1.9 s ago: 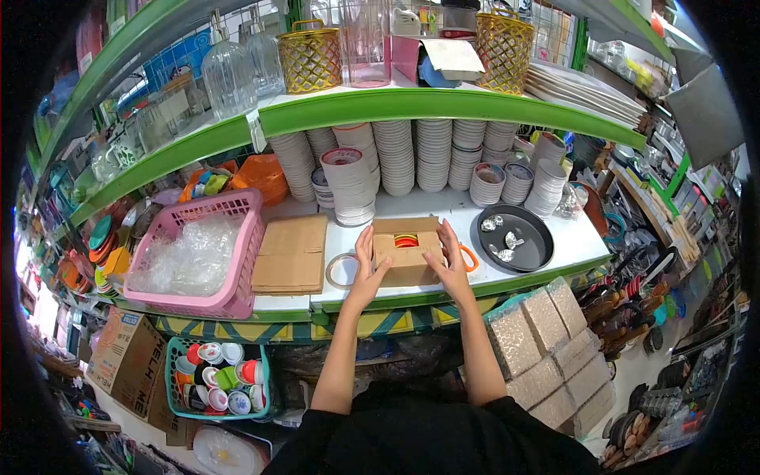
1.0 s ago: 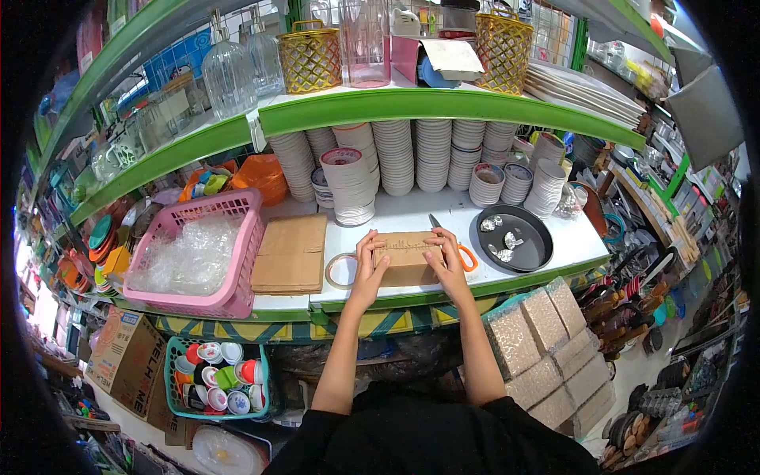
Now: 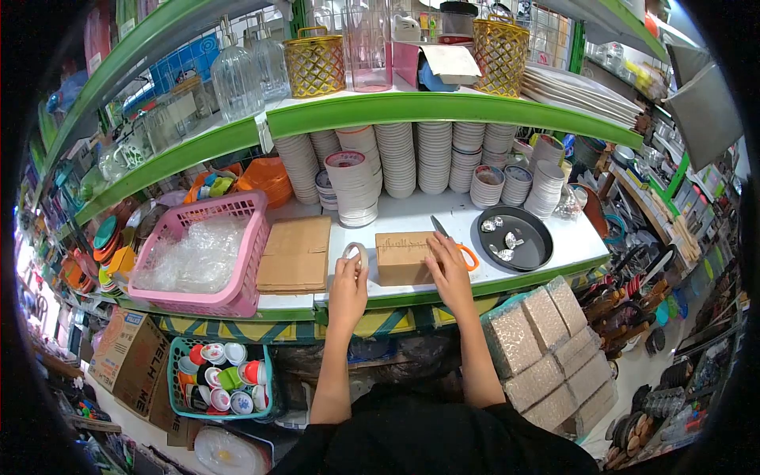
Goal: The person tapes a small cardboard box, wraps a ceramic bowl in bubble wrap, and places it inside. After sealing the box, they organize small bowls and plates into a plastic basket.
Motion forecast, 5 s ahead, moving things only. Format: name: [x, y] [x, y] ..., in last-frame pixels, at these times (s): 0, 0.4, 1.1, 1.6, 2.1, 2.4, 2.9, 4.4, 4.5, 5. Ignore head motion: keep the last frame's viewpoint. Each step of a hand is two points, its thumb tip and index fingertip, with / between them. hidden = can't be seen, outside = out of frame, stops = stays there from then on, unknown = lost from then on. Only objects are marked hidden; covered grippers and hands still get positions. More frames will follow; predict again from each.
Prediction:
roll of clear tape: [354, 260] [391, 266] [409, 277] [412, 283] [419, 289] [416, 289] [406, 290] [406, 295] [409, 296] [412, 300]
left hand: [365, 272]/[360, 260] [407, 285]/[395, 264] [425, 299]/[420, 273] [427, 301]/[407, 253] [427, 310]/[417, 259] [428, 310]/[416, 261] [419, 311]/[403, 261] [421, 320]/[411, 265] [425, 322]/[411, 265] [429, 322]/[413, 271]
right hand: [427, 261]/[431, 244] [432, 276]/[432, 257] [433, 281]/[433, 263] [429, 281]/[436, 270] [432, 280]/[442, 279] [427, 279]/[437, 269] [422, 285]/[430, 278] [428, 284]/[430, 283] [429, 283]/[432, 281] [429, 266]/[433, 263]

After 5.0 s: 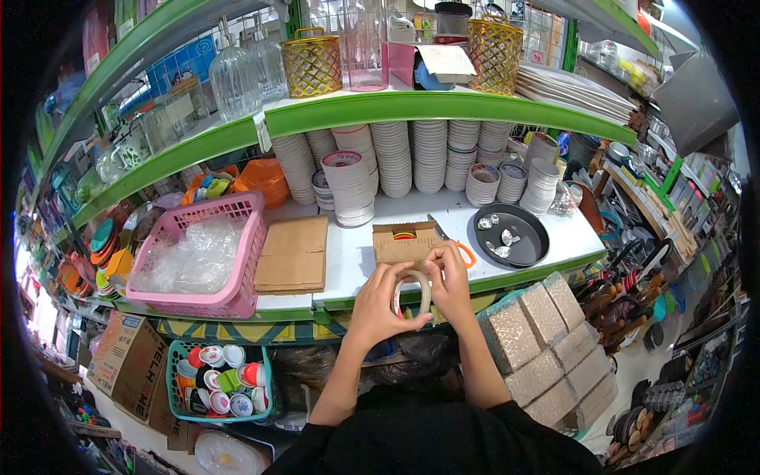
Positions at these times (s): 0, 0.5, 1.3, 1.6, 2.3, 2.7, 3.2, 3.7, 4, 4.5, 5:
roll of clear tape: [411, 296] [400, 270] [395, 265] [394, 262] [392, 271] stops
left hand: [429, 318]/[411, 268] [417, 283]/[395, 254] [409, 272]/[392, 259] [401, 273]/[397, 282] [395, 275]/[401, 282] [394, 274]/[402, 281] [393, 273]/[399, 280] stops
right hand: [427, 262]/[431, 260] [397, 229]/[402, 222] [392, 228]/[396, 223] [389, 228]/[393, 225] [389, 237]/[392, 233] [386, 235]/[390, 229] [386, 243]/[392, 233] [390, 257]/[390, 233] [385, 248]/[392, 234] [387, 236]/[392, 232] [396, 250]/[396, 234]

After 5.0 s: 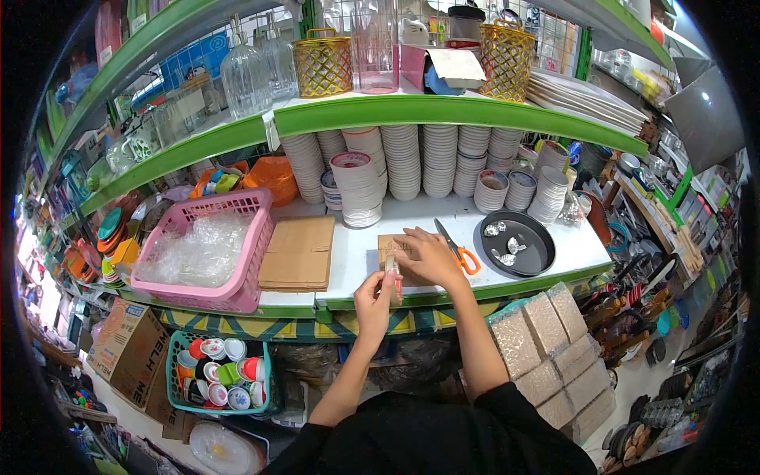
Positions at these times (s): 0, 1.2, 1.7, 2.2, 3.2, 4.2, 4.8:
roll of clear tape: [392, 277] [392, 269] [393, 270] [390, 269] [395, 273] [349, 268] [357, 270]
orange-handled scissors: [460, 252] [461, 244] [449, 257] [447, 264] [434, 262] [451, 256] [449, 254]
left hand: [391, 273]/[399, 278] [390, 268]/[398, 264] [385, 267]/[392, 264] [381, 263]/[387, 260] [399, 275]/[400, 271] [367, 267]/[356, 261] [375, 280]/[365, 264]
right hand: [400, 254]/[401, 238] [464, 263]/[472, 244] [460, 273]/[459, 252] [466, 277]/[460, 260] [453, 266]/[441, 252] [454, 267]/[460, 254] [451, 269]/[458, 255]

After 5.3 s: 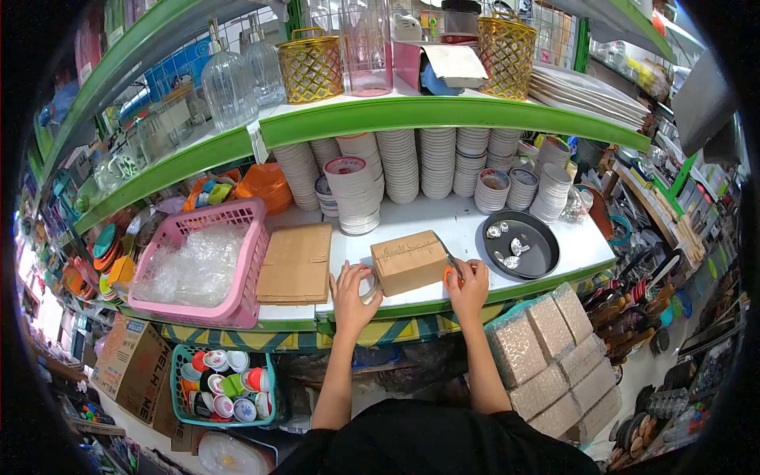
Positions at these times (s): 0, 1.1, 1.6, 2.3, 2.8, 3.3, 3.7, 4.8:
bubble wrap sheet: hidden hidden hidden [208, 278] [179, 238] [201, 267] [279, 303] [366, 282]
left hand: [378, 292]/[369, 274] [218, 310]/[211, 299] [169, 291]/[168, 283] [201, 297]/[204, 281] [155, 265]/[150, 251] [205, 336]/[208, 327] [251, 347]/[262, 316] [354, 300]/[367, 288]
right hand: [455, 272]/[459, 261] [225, 273]/[218, 259] [214, 296]/[198, 273] [233, 291]/[233, 283] [202, 264]/[215, 258] [210, 274]/[224, 257] [311, 323]/[308, 295] [362, 303]/[372, 287]

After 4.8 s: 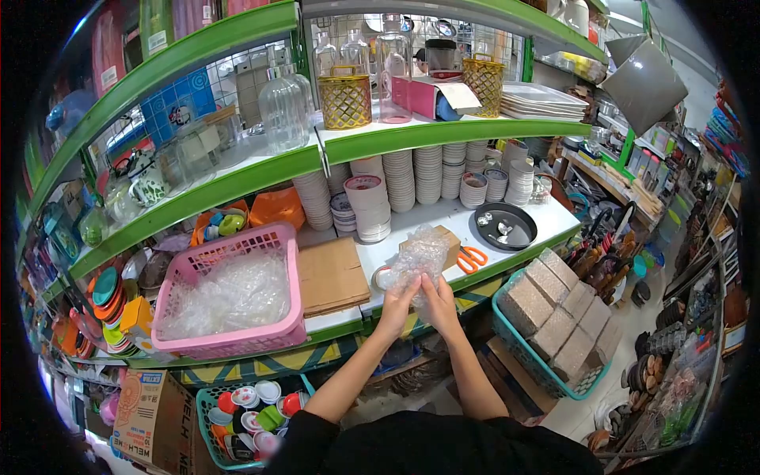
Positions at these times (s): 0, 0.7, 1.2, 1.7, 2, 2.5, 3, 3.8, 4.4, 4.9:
bubble wrap sheet: [418, 264] [426, 236] [443, 243] [444, 243] [441, 253] [439, 235] [446, 240] [420, 239] [417, 226] [423, 242]
left hand: [415, 277]/[417, 270] [380, 234]/[386, 231] [377, 242]/[373, 236] [375, 242]/[373, 237] [378, 239]/[379, 238] [363, 231]/[367, 231] [397, 249]/[395, 246] [406, 220]/[395, 202] [389, 207]/[369, 192] [458, 272]/[444, 232]
right hand: [421, 279]/[420, 269] [479, 251]/[482, 247] [495, 248]/[499, 238] [507, 260]/[507, 246] [502, 271]/[500, 255] [501, 254]/[494, 246] [483, 231]/[477, 222] [442, 221]/[447, 200] [438, 211]/[445, 192] [440, 209]/[438, 204]

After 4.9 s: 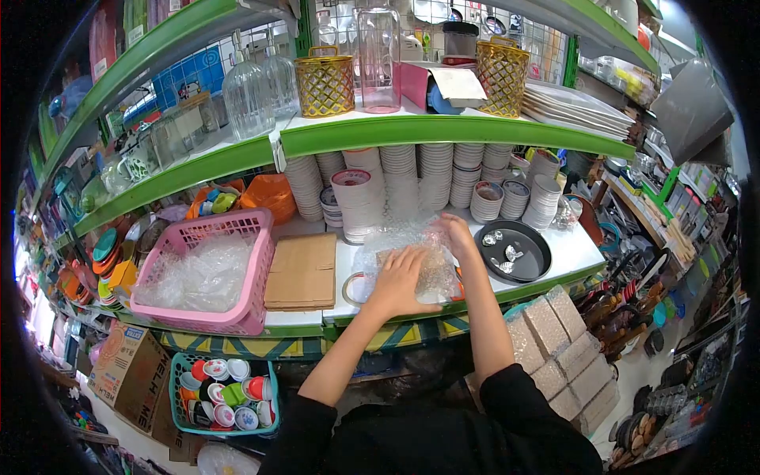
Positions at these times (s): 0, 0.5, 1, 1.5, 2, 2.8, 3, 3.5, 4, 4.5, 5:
small cardboard box: [410, 270] [410, 270] [414, 272] [403, 274] [431, 272] [482, 252] [473, 237] [438, 243] [418, 272] stops
bubble wrap sheet: [406, 255] [410, 242] [399, 240] [395, 239] [400, 238] [416, 272] [416, 274] [415, 277] [417, 284] stops
left hand: [434, 299]/[426, 250] [411, 271]/[418, 254] [383, 240]/[402, 240] [369, 238]/[389, 235] [374, 249]/[377, 229] [426, 316]/[429, 292] [427, 325]/[431, 303] [434, 326]/[443, 307] [432, 328]/[439, 309] [427, 332]/[436, 315] [425, 316]/[433, 307]
right hand: [437, 219]/[438, 212] [439, 244]/[435, 241] [422, 283]/[422, 247] [408, 294]/[411, 260] [427, 292]/[439, 266] [470, 275]/[488, 255] [467, 259]/[484, 237] [434, 261]/[445, 237] [425, 285]/[428, 261] [424, 293]/[427, 265] [424, 293]/[428, 265]

